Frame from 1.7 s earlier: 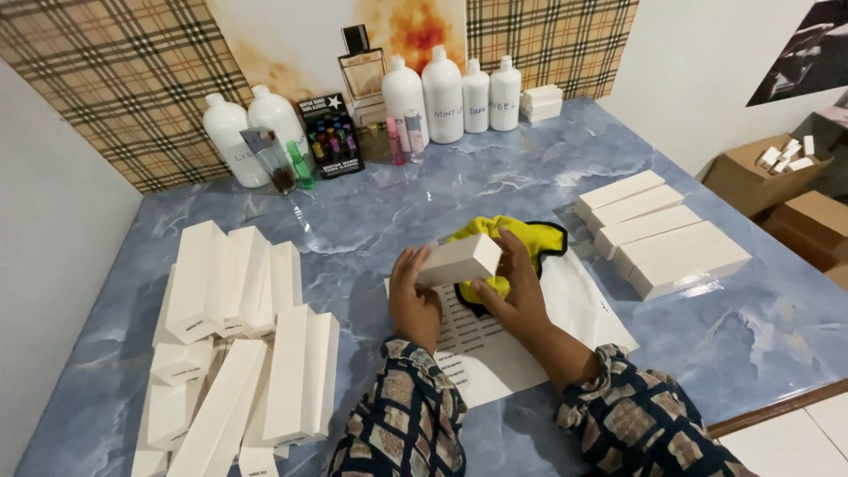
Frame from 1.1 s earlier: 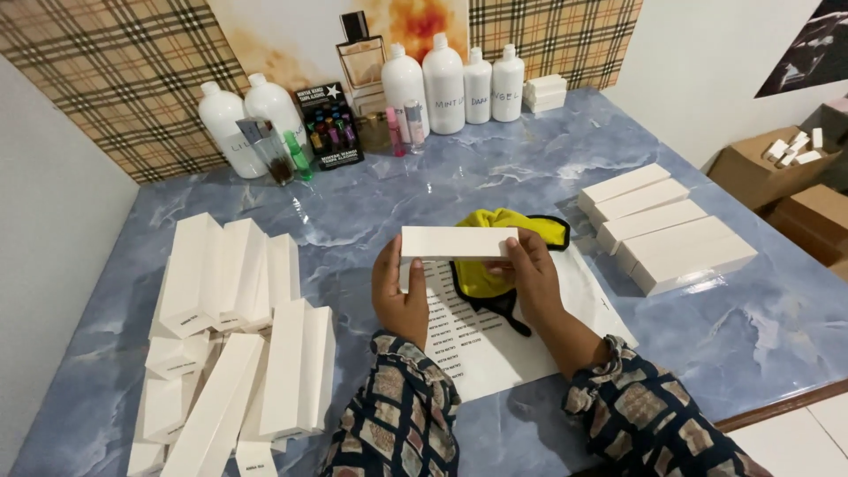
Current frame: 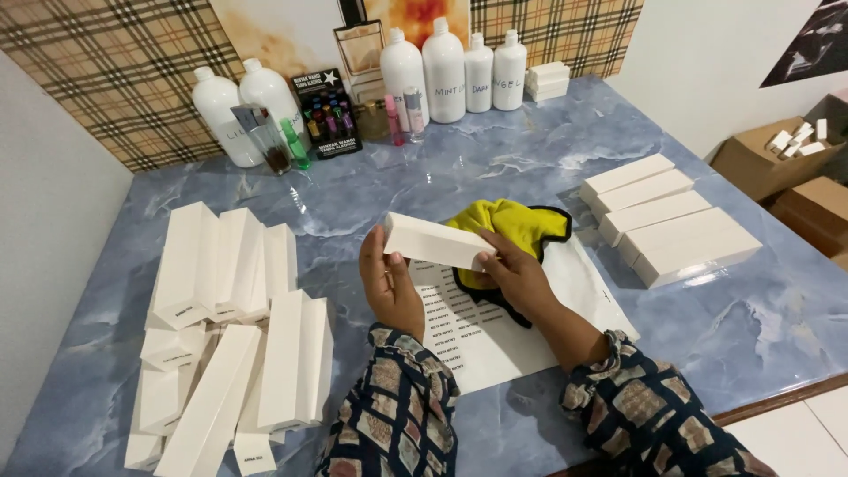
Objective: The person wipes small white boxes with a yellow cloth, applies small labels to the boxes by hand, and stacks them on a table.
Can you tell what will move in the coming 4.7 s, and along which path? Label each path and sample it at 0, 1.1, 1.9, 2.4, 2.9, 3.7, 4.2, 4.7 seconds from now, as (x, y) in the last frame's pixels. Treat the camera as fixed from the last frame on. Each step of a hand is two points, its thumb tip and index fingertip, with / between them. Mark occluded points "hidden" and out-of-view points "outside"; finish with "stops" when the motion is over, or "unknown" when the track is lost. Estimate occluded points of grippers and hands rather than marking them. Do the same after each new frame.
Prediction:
long white box: (439, 242) (465, 239) (428, 246) (434, 226) (483, 241) (458, 227) (438, 235) (427, 245)
left hand: (392, 255)/(375, 228) (430, 265)/(422, 222) (398, 259)/(357, 231) (432, 260)/(422, 231) (451, 266)/(443, 229) (415, 258)/(390, 230) (388, 258)/(364, 234) (403, 260)/(353, 238)
right hand: (472, 255)/(474, 233) (506, 239)/(515, 209) (466, 271)/(478, 246) (461, 272)/(462, 258) (486, 260)/(495, 223) (508, 239)/(519, 205) (488, 250)/(498, 225) (480, 258)/(478, 246)

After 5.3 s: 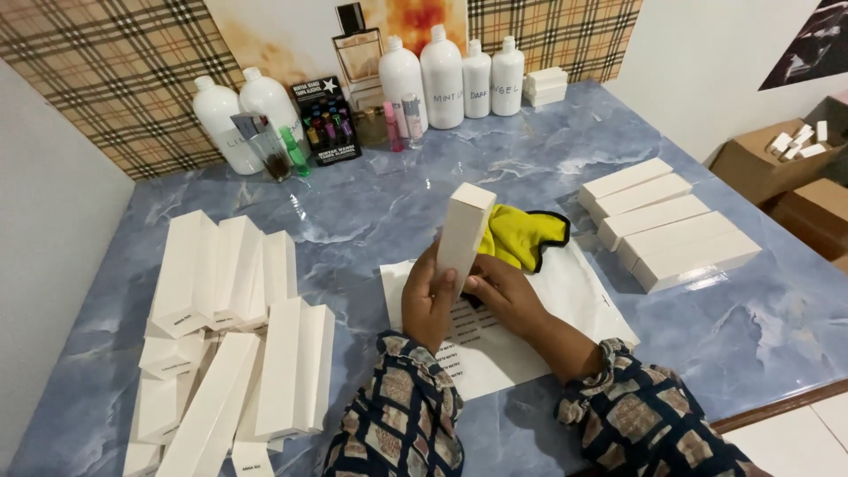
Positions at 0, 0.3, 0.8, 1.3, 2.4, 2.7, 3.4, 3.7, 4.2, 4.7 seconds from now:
long white box: (464, 236) (489, 245) (490, 238) (496, 237) (473, 260) (478, 252) (465, 244) (457, 238) (466, 256) (412, 233)
left hand: (452, 271)/(439, 233) (465, 273)/(457, 240) (442, 271)/(419, 235) (452, 274)/(428, 237) (449, 276)/(437, 242) (454, 282)/(443, 243) (431, 271)/(408, 237) (415, 267)/(385, 233) (447, 271)/(430, 237) (430, 262)/(404, 240)
right hand: (461, 268)/(462, 272) (496, 259)/(504, 223) (536, 237)/(544, 206) (542, 235)/(550, 205) (486, 280)/(508, 224) (479, 276)/(502, 222) (501, 258)/(515, 218) (508, 249)/(516, 211) (483, 277)/(495, 238) (474, 280)/(483, 229)

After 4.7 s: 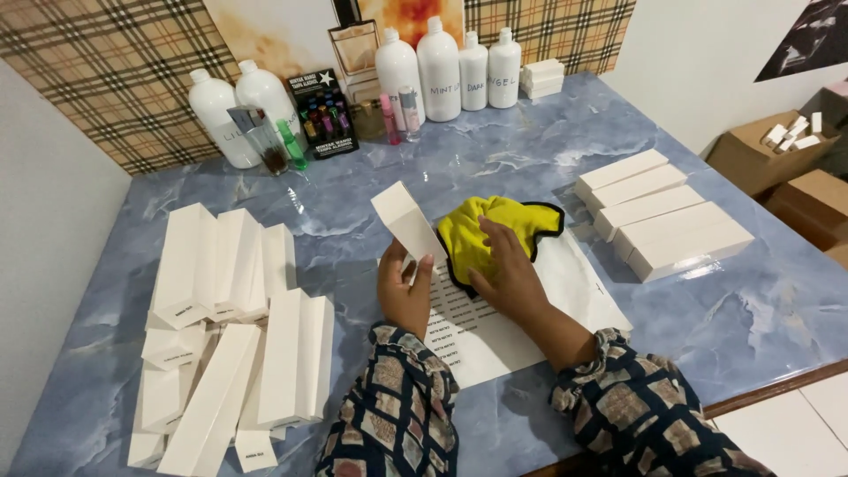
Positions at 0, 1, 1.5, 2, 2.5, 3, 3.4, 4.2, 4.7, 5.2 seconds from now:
long white box: (409, 225) (446, 234) (479, 220) (485, 224) (487, 226) (456, 230) (449, 236) (446, 234) (433, 224) (476, 246)
left hand: (428, 254)/(402, 232) (428, 264)/(411, 228) (423, 267)/(391, 229) (441, 263)/(411, 225) (466, 272)/(455, 237) (459, 269)/(440, 235) (447, 259)/(445, 239) (443, 259)/(442, 240) (454, 265)/(440, 238) (454, 268)/(439, 230)
right hand: (472, 271)/(480, 221) (486, 261)/(499, 217) (519, 226)/(527, 199) (530, 221)/(538, 202) (480, 250)/(525, 194) (463, 297)/(475, 215) (462, 291)/(464, 238) (458, 284)/(460, 233) (459, 285)/(462, 236) (474, 266)/(499, 216)

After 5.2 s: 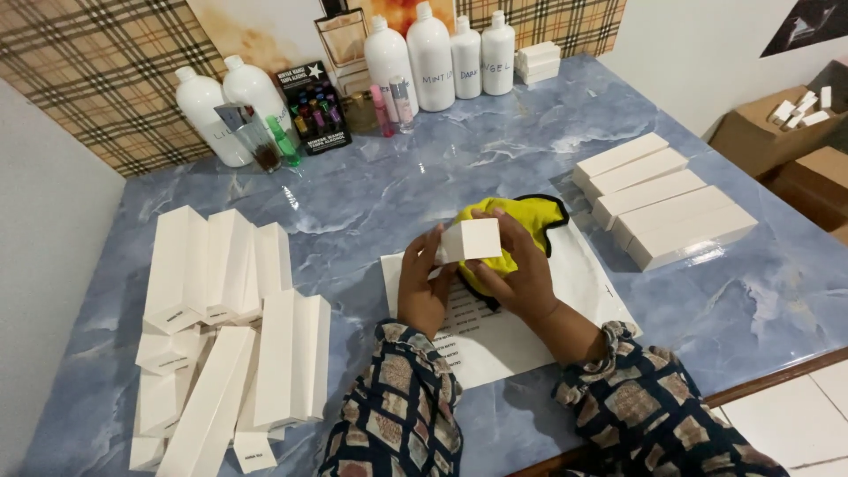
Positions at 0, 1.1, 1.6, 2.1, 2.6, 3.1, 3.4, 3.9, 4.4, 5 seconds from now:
long white box: (470, 241) (463, 219) (454, 207) (439, 208) (435, 201) (460, 223) (454, 218) (478, 219) (447, 226) (460, 228)
left hand: (449, 264)/(432, 225) (412, 258)/(381, 227) (465, 271)/(443, 229) (429, 256)/(428, 229) (442, 259)/(423, 226) (432, 266)/(422, 234) (409, 260)/(378, 232) (445, 265)/(404, 224) (397, 264)/(368, 236) (422, 263)/(396, 229)
right hand: (469, 261)/(492, 210) (499, 222)/(518, 184) (475, 250)/(506, 195) (462, 257)/(457, 243) (468, 259)/(465, 238) (480, 245)/(509, 196) (491, 235)/(511, 198) (497, 240)/(526, 192) (491, 238)/(510, 208) (490, 246)/(494, 224)

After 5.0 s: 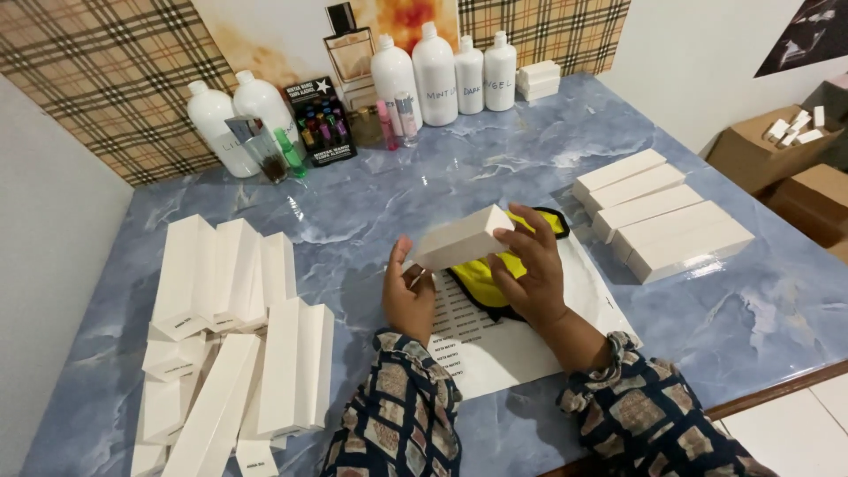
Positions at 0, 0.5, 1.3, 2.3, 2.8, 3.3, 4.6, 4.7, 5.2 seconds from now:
long white box: (462, 238) (449, 253) (448, 256) (391, 244) (407, 257) (423, 247) (491, 262) (485, 258) (448, 239)
yellow cloth with black trim: (494, 268) (494, 268) (494, 268) (513, 236) (504, 245) (488, 245) (526, 252) stops
left hand: (425, 273)/(400, 239) (428, 270)/(411, 239) (443, 270)/(428, 239) (394, 257)/(362, 243) (386, 255)/(404, 247) (426, 258)/(424, 240) (494, 290)/(493, 257) (487, 287)/(485, 253) (456, 275)/(454, 241)
right hand: (492, 256)/(496, 234) (479, 266)/(469, 260) (469, 272)/(463, 254) (462, 287)/(459, 244) (477, 267)/(477, 258) (492, 249)/(489, 252) (533, 227)/(518, 227) (524, 231)/(509, 233) (495, 244)/(490, 251)

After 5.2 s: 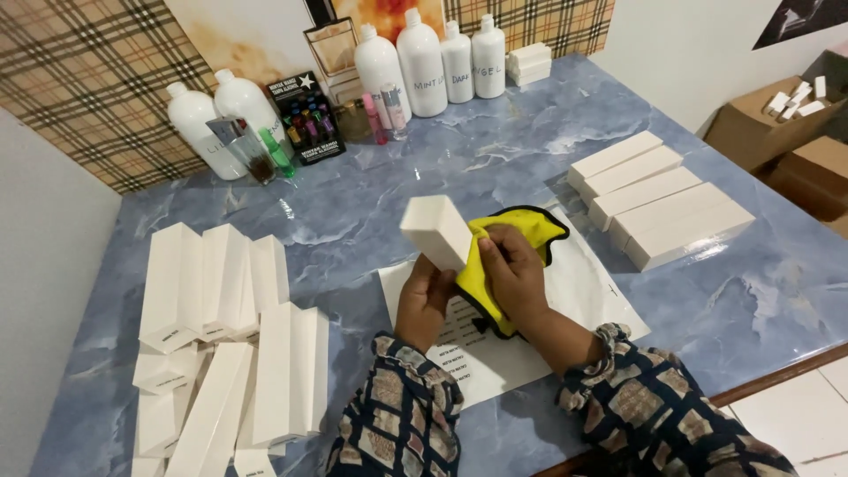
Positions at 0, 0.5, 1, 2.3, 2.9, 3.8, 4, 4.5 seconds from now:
long white box: (439, 235) (453, 242) (456, 231) (474, 241) (455, 250) (421, 224) (406, 216) (411, 214)
yellow cloth with black trim: (504, 256) (501, 250) (501, 240) (502, 240) (494, 246) (487, 256) (482, 261) (491, 263)
left hand: (448, 271)/(445, 236) (463, 276)/(446, 233) (452, 272)/(437, 232) (456, 273)/(441, 235) (443, 263)/(445, 243) (455, 270)/(405, 231) (432, 258)/(408, 229) (439, 258)/(417, 228)
right hand: (487, 238)/(482, 245) (500, 235)/(476, 226) (487, 258)/(474, 218) (511, 251)/(493, 224) (492, 245)/(486, 225) (465, 256)/(450, 242) (457, 258)/(454, 233) (485, 241)/(477, 231)

